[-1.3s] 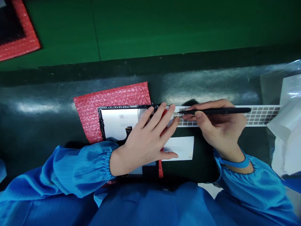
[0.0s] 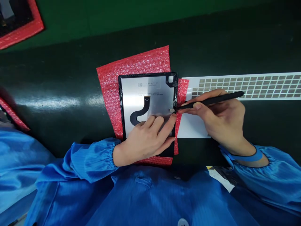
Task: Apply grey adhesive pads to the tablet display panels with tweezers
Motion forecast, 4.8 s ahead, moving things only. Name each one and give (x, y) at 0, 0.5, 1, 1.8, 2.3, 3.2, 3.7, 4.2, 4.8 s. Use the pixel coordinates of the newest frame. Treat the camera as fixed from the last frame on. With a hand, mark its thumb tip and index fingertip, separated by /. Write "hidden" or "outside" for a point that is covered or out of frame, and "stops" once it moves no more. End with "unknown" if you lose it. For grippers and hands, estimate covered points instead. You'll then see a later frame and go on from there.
black tweezers: (211, 101) (210, 100) (211, 99) (257, 133) (256, 137) (256, 135) (260, 133) (232, 112) (142, 89)
small grey adhesive pad: hidden hidden hidden hidden hidden hidden (214, 134) (188, 114) (117, 101)
left hand: (174, 135)/(173, 114) (173, 135)/(173, 114) (175, 134)/(173, 111) (193, 151)/(202, 127) (194, 158)/(209, 135) (192, 157)/(208, 135) (194, 157)/(209, 136) (169, 155)/(165, 140) (142, 128)/(152, 115)
right hand: (190, 103)/(194, 101) (189, 104)/(193, 101) (189, 104)/(193, 100) (229, 130)/(242, 126) (226, 134)/(237, 130) (225, 132)/(236, 129) (233, 130)/(240, 129) (216, 119)/(226, 104) (132, 92)/(134, 90)

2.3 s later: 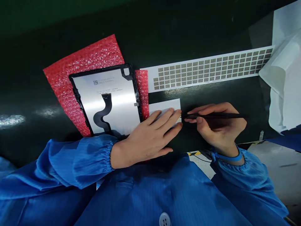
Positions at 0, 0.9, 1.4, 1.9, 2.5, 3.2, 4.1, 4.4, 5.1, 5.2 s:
black tweezers: (214, 116) (214, 114) (217, 112) (176, 94) (88, 84) (91, 84) (106, 74) (211, 46) (214, 72) (207, 73)
display panel on red bubble wrap: (107, 105) (107, 105) (107, 105) (107, 105) (107, 105) (107, 105) (111, 115) (104, 114) outside outside
small grey adhesive pad: hidden hidden (180, 120) (142, 103) (70, 102) (75, 101) (73, 102) (73, 102) hidden hidden
left hand: (171, 147)/(181, 122) (170, 146)/(181, 122) (171, 146)/(181, 123) (139, 149)/(135, 135) (112, 127)/(121, 111) (109, 124)/(118, 113) (78, 107)/(72, 114) (71, 105)/(64, 104) outside outside
right hand: (191, 118)/(198, 113) (190, 116)/(198, 111) (196, 113)/(201, 111) (165, 104)/(172, 87) (84, 89)/(84, 87) (87, 90)/(86, 89) (91, 79)/(98, 75) (178, 46)/(189, 50) (186, 80)/(195, 71) (182, 79)/(189, 71)

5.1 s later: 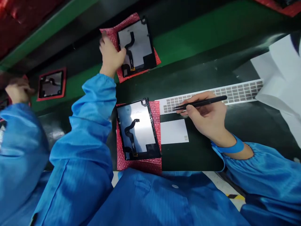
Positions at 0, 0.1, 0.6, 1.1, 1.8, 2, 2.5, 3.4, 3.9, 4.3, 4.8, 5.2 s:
black tweezers: (200, 103) (197, 103) (188, 95) (186, 93) (181, 96) (166, 108) (164, 108) (164, 107) (193, 111) (208, 134) stops
display panel on red bubble wrap: (135, 48) (29, 86) stops
small grey adhesive pad: hidden hidden hidden hidden (162, 107) (150, 120) stops
left hand: (133, 42)/(129, 36) (136, 57)/(129, 42) (171, 130)/(168, 111) (172, 131)/(169, 112) (162, 130)/(160, 118) (155, 139)/(152, 130) (153, 135)/(152, 124) (154, 135)/(153, 121) (153, 136)/(151, 120) (178, 155)/(178, 136) (183, 163)/(185, 141) (182, 164)/(185, 141)
right hand: (183, 107)/(188, 102) (181, 107)/(184, 102) (173, 100)/(176, 98) (172, 100)/(176, 97) (170, 98)/(179, 96) (158, 111)/(163, 108) (155, 113)/(159, 110) (155, 113)/(157, 110) (185, 109)/(189, 107) (194, 137)/(197, 132) stops

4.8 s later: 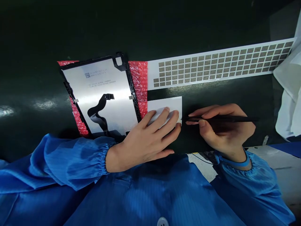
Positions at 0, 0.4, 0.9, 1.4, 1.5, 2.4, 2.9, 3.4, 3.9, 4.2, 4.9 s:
black tweezers: (220, 119) (220, 116) (231, 111) (91, 80) (82, 80) (219, 47) (229, 49) (220, 57) (241, 46) (246, 41) (226, 47)
display panel on red bubble wrap: (101, 99) (101, 99) (101, 99) (101, 99) (101, 99) (106, 114) outside hidden hidden hidden hidden
display panel on red bubble wrap: hidden hidden hidden hidden hidden hidden hidden hidden hidden (45, 77) (119, 111)
small grey adhesive pad: hidden (181, 120) (184, 120) (74, 104) (67, 103) hidden hidden hidden hidden hidden hidden
left hand: (173, 149)/(178, 124) (172, 148)/(179, 124) (177, 163)/(182, 124) (129, 141)/(122, 108) (128, 141)/(121, 106) (87, 104)/(82, 108) outside outside unknown
right hand: (192, 122)/(202, 115) (194, 119)/(201, 114) (208, 110)/(217, 110) (84, 90)/(83, 84) (76, 89)/(77, 83) (187, 59)/(209, 42) (194, 49)/(205, 53) (193, 52)/(200, 56) (209, 38)/(221, 43) (211, 40)/(230, 35) (196, 49)/(213, 43)

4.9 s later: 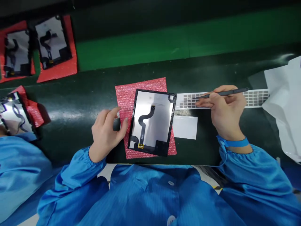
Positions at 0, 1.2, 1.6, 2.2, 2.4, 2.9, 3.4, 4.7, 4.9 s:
black tweezers: (222, 94) (213, 95) (218, 94) (151, 99) (142, 100) (142, 101) (141, 101) (209, 90) (213, 94)
display panel on red bubble wrap: (152, 122) (148, 124) (147, 123) (147, 118) stops
small grey adhesive pad: hidden hidden hidden (138, 112) (131, 112) (132, 112) (131, 112) hidden hidden
left hand: (127, 119)/(122, 107) (135, 106)/(146, 91) (140, 118)/(130, 93) (140, 129)/(126, 100) (134, 126)/(130, 109) (131, 123)/(130, 118) (131, 123)/(129, 118) (133, 124)/(133, 111) (143, 125)/(147, 112)
right hand: (206, 93)/(215, 91) (199, 94)/(208, 92) (204, 95)/(212, 91) (143, 102)/(148, 100) (134, 104)/(138, 101) (136, 105)/(138, 102) (135, 106)/(135, 102) (195, 92)/(200, 87) (193, 101)/(202, 95)

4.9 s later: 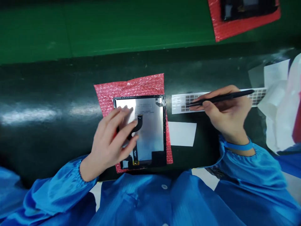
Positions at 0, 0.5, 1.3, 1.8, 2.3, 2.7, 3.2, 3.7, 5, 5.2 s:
black tweezers: (221, 98) (217, 100) (217, 100) (221, 97) (193, 115) (191, 117) (191, 117) (191, 116) (198, 113) (197, 112)
small grey adhesive pad: hidden hidden (188, 104) (191, 105) (165, 126) stops
left hand: (137, 135)/(142, 122) (184, 142)/(181, 113) (178, 146)/(181, 114) (184, 148)/(180, 113) (165, 146)/(164, 131) (164, 144)/(163, 129) (164, 144)/(164, 128) (164, 143)/(164, 126) (118, 136)/(112, 140) (121, 137)/(115, 142)
right hand: (196, 105)/(207, 97) (195, 106)/(202, 98) (194, 106)/(201, 99) (201, 103)/(207, 98) (177, 119)/(183, 114) (175, 121)/(180, 116) (176, 121)/(180, 117) (175, 123)/(179, 116) (185, 114)/(191, 111) (185, 112)/(191, 110)

